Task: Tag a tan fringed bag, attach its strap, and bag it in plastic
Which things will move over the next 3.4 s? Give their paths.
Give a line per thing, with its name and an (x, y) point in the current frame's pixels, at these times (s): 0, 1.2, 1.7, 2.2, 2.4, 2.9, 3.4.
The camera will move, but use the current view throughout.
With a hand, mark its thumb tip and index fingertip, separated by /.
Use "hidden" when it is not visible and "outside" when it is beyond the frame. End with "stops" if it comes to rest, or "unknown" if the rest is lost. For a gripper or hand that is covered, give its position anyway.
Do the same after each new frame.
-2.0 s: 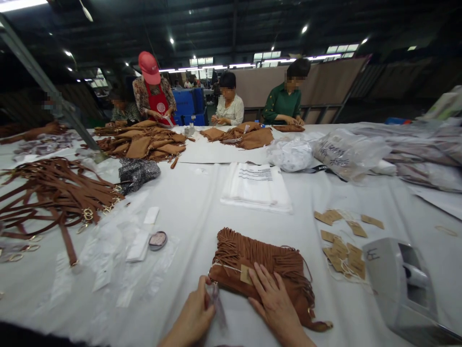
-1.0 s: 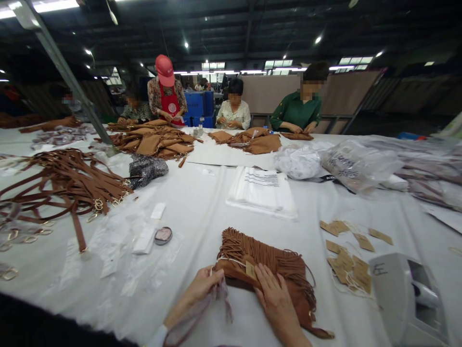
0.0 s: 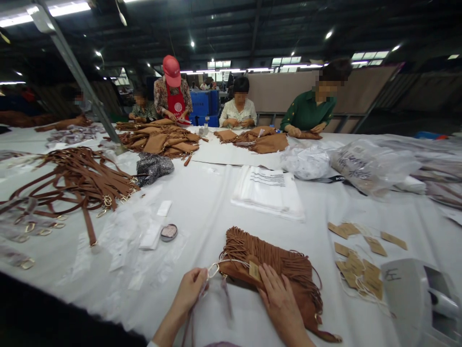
plastic-wrapped wrist strap: (192, 313) (188, 329) (185, 317) (183, 313) (185, 312) (196, 288) (191, 291)
left hand: (208, 267)/(210, 279) (208, 279)/(213, 289) (207, 283)/(210, 285) (199, 271)/(208, 283) (202, 274)/(202, 274) (213, 285)/(210, 295) (195, 266)/(191, 281)
right hand: (261, 286)/(259, 266) (214, 286)/(216, 300) (219, 283)/(224, 288) (226, 285)/(227, 287) (227, 287)/(227, 288) (220, 287)/(219, 301) (224, 294)/(219, 306)

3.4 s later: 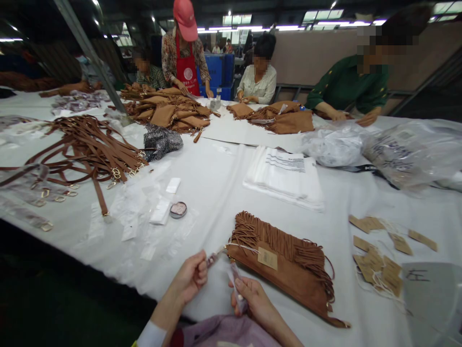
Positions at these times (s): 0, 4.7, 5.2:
plastic-wrapped wrist strap: (202, 270) (194, 279) (194, 279)
right hand: (237, 278)/(229, 286) outside outside

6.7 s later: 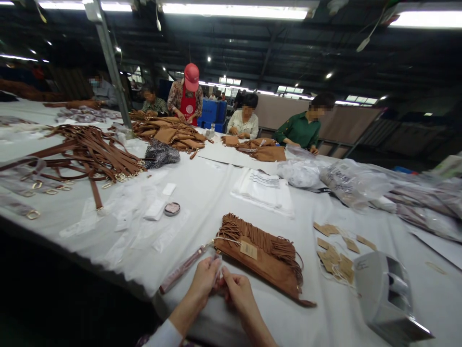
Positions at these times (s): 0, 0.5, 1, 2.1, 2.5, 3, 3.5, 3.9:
tan fringed bag: (259, 254) (251, 256) stops
left hand: (223, 255)/(219, 265) (218, 279)/(214, 290) (218, 271)/(215, 281) (211, 274)/(211, 282) (214, 279)/(209, 287) (207, 275)/(208, 283) (203, 298)/(213, 281) (205, 290)/(209, 283)
right hand: (224, 264)/(220, 283) (214, 259)/(219, 269) (215, 264)/(222, 273) (213, 276)/(219, 291) (210, 276)/(215, 291) (210, 275)/(209, 290) stops

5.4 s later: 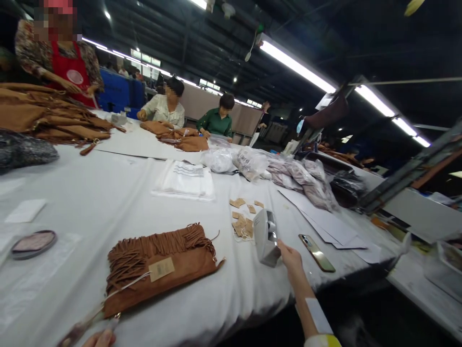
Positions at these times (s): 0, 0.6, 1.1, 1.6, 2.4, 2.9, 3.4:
right hand: (279, 239)/(277, 246) (281, 256)/(279, 262) (241, 272)/(242, 276) (110, 310)/(117, 321) (115, 307)/(117, 310) (110, 309)/(115, 303) (130, 303)/(135, 294)

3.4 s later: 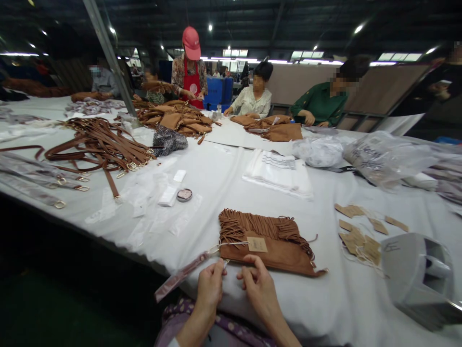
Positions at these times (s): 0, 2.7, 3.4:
left hand: (222, 257)/(224, 273) (223, 263)/(230, 275) (230, 260)/(224, 232)

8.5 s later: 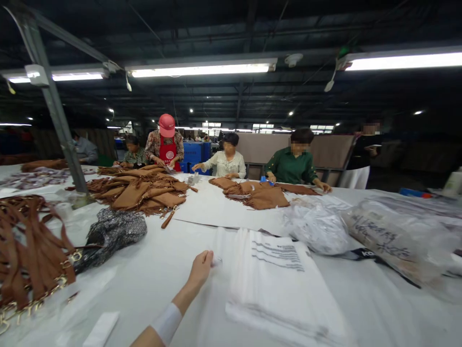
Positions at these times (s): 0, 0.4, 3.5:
small clear plastic bag: (215, 262) outside outside
left hand: (213, 250)/(216, 261) outside unknown

